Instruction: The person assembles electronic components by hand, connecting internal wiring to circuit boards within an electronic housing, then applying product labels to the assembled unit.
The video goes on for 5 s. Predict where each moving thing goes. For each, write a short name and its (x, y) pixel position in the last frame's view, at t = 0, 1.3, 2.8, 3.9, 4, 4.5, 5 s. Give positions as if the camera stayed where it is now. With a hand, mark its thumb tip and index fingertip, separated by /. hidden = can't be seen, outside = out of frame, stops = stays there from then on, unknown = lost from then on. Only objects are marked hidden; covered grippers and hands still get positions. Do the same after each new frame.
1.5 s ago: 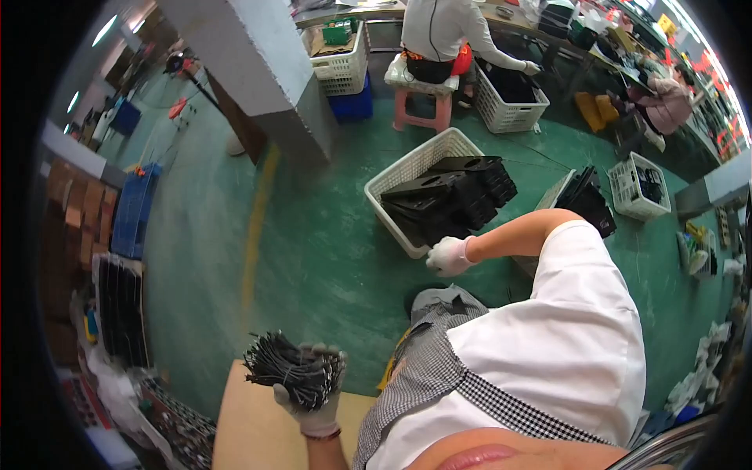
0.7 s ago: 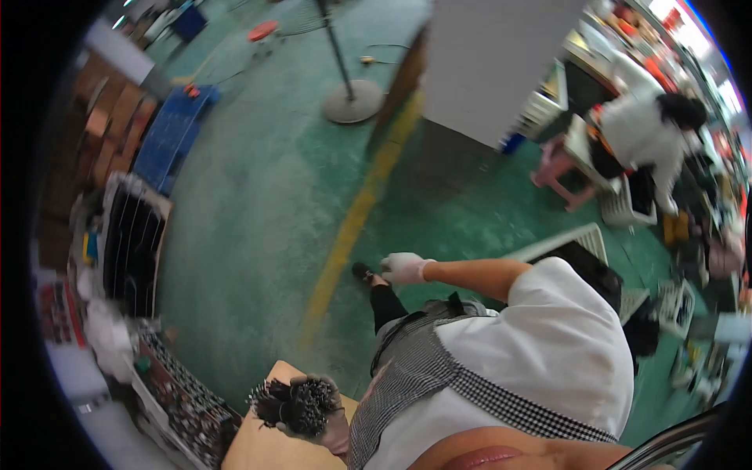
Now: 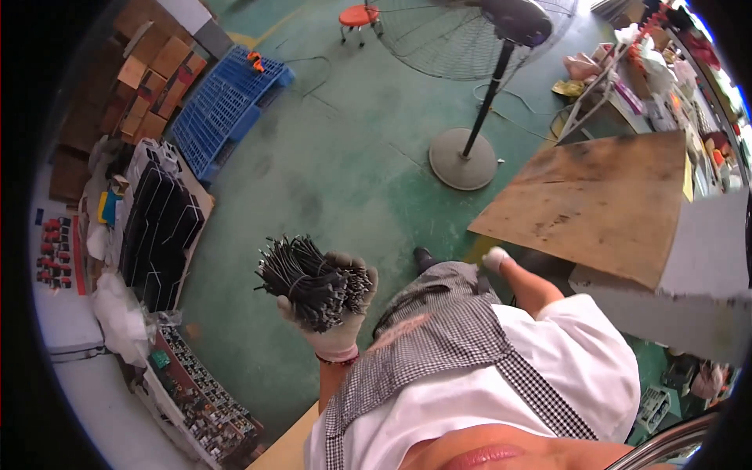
bundle of short black wires: (301, 278) (260, 3) outside outside outside outside (649, 15)
bundle of short black wires: (331, 290) (266, 7) outside outside outside outside (648, 17)
left hand: (276, 302)/(327, 253) (248, 4)/(272, 1) outside outside outside outside (647, 12)/(651, 20)
right hand: (478, 267)/(483, 263) (366, 59)/(369, 64) (505, 1)/(507, 7) (569, 11)/(569, 12) (576, 12)/(575, 12) (610, 31)/(609, 33) (643, 46)/(642, 48)

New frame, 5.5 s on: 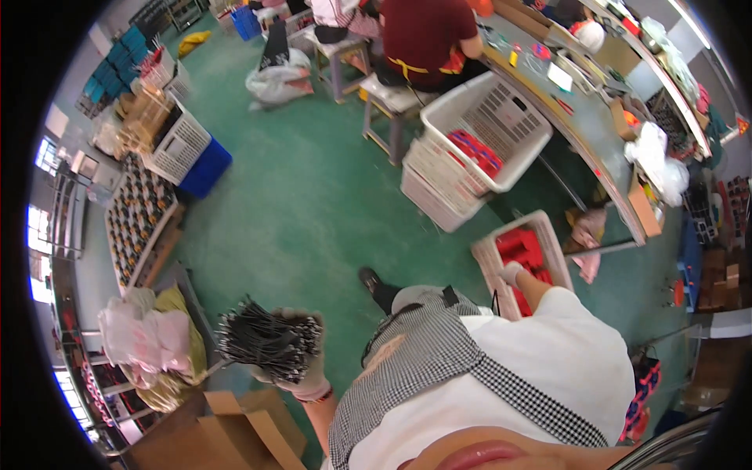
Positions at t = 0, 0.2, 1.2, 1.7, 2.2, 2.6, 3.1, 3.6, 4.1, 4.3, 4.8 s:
bundle of short black wires: (263, 341) (211, 247) (186, 53) (164, 53) (174, 22) (174, 23) (187, 9) (182, 11) (181, 8) (189, 0) outside
bundle of short black wires: (289, 337) (232, 248) (193, 49) (170, 51) (178, 20) (178, 22) (189, 7) (191, 3) (194, 0) outside outside
left hand: (250, 370)/(272, 308) (193, 265)/(224, 230) (177, 56)/(197, 47) (157, 55)/(171, 50) (169, 24)/(180, 19) (172, 23)/(178, 23) (188, 8)/(190, 9) (182, 10)/(185, 11) (182, 7)/(184, 8) outside/(191, 0) outside
right hand: (498, 265)/(501, 263) (397, 218)/(400, 220) (305, 98)/(313, 100) (242, 53)/(245, 55) (261, 49)/(264, 50) (198, 19)/(198, 22) (186, 8)/(189, 8) (191, 2)/(189, 5) outside/(192, 2) outside outside

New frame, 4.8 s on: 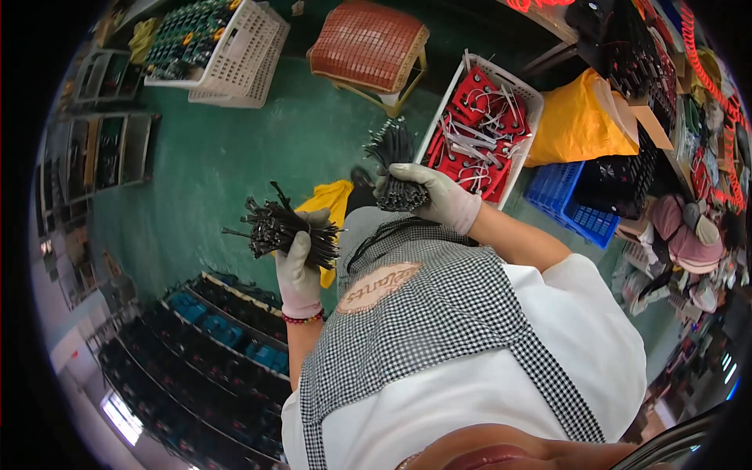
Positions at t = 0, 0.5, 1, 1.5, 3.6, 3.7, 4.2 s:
bundle of short black wires: (290, 231) (226, 66) (243, 25) outside hidden hidden hidden
bundle of short black wires: (397, 167) (344, 48) (346, 25) outside hidden hidden hidden
left hand: (302, 234)/(307, 213) (219, 66)/(240, 61) (243, 21)/(260, 22) outside unknown
right hand: (398, 167)/(381, 173) (346, 44)/(335, 49) (344, 23)/(335, 27) outside unknown

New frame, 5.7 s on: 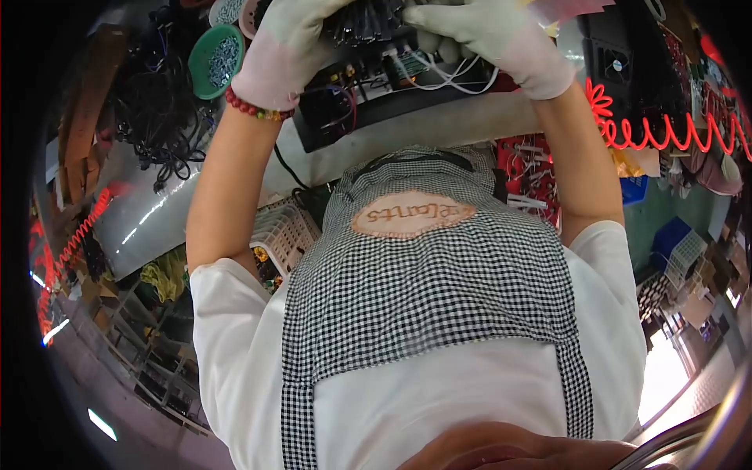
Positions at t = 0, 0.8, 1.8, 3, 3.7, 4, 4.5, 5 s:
black and red electronic housing: (394, 92) (394, 92) (394, 92) (405, 86) (395, 85) (399, 85) (414, 78) (414, 78)
single short black wire: hidden (422, 115) (369, 158) (386, 108) (376, 125) (366, 113) (370, 121) (363, 123)
left hand: outside outside (379, 174)/(373, 167) (286, 134)/(285, 121) (271, 122)/(276, 106) (276, 122)/(280, 107) (290, 113)/(294, 99) (291, 108)/(293, 96)
right hand: (415, 17)/(417, 17) (413, 139)/(412, 142) (387, 178)/(381, 168) (367, 103)/(365, 90) (364, 115)/(364, 107) (366, 117)/(365, 109) (370, 111)/(366, 99) (361, 104)/(361, 93)

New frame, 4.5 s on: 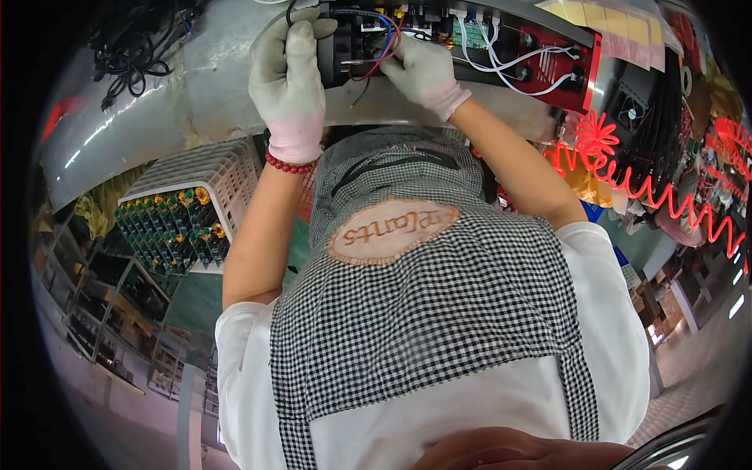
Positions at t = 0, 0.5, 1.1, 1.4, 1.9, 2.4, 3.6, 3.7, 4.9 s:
black and red electronic housing: (450, 42) (451, 44) (458, 42) (454, 44) (437, 53) (427, 41) (438, 40) (438, 40) (419, 48)
single short black wire: (374, 70) (366, 71) (378, 74) (370, 75) (351, 81) (340, 81) (363, 80) (363, 80) (450, 61)
left hand: (295, 31)/(305, 16) (297, 26)/(303, 14) (311, 25)/(318, 10) (304, 23)/(309, 10) (283, 24)/(288, 14) (272, 15)/(274, 10) (294, 28)/(297, 15) (293, 29)/(298, 16) (393, 111)/(389, 94)
right hand: (378, 59)/(378, 45) (374, 49)/(376, 36) (378, 52)/(389, 50) (375, 51)/(381, 40) (384, 63)/(386, 50) (363, 57)/(364, 43) (370, 58)/(369, 50) (370, 58)/(369, 50) (418, 75)/(414, 73)

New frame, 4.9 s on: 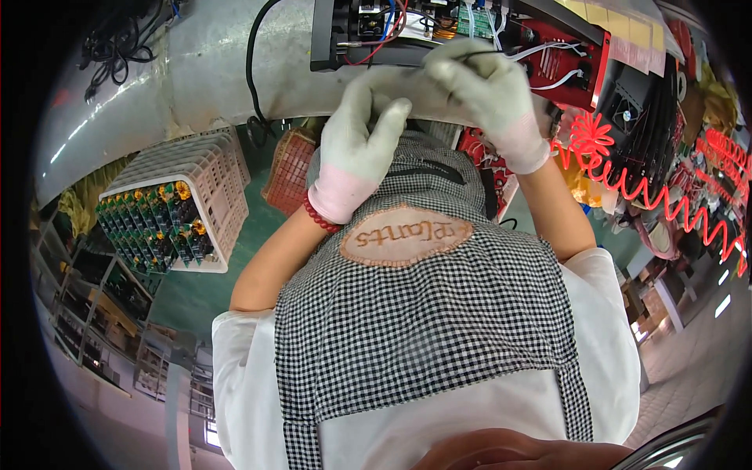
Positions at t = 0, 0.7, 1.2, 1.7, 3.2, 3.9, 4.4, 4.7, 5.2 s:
black and red electronic housing: (452, 33) (452, 33) (452, 33) (452, 33) (472, 37) (456, 45) (445, 47) (452, 47) (448, 31)
single short black wire: (470, 55) (422, 12) (399, 17) hidden (417, 70) (424, 21) (439, 27) (474, 29) (451, 42)
left hand: (404, 104)/(398, 85) (402, 73)/(386, 26) (372, 110)/(368, 94) (351, 70)/(363, 63) outside outside outside outside outside
right hand: (435, 67)/(429, 65) (402, 8)/outside (375, 13)/(383, 14) (361, 26)/(361, 24) (404, 62)/(400, 45) (417, 37)/(421, 20) (430, 30)/(429, 17) (463, 27)/(462, 8) (429, 26)/(432, 16)

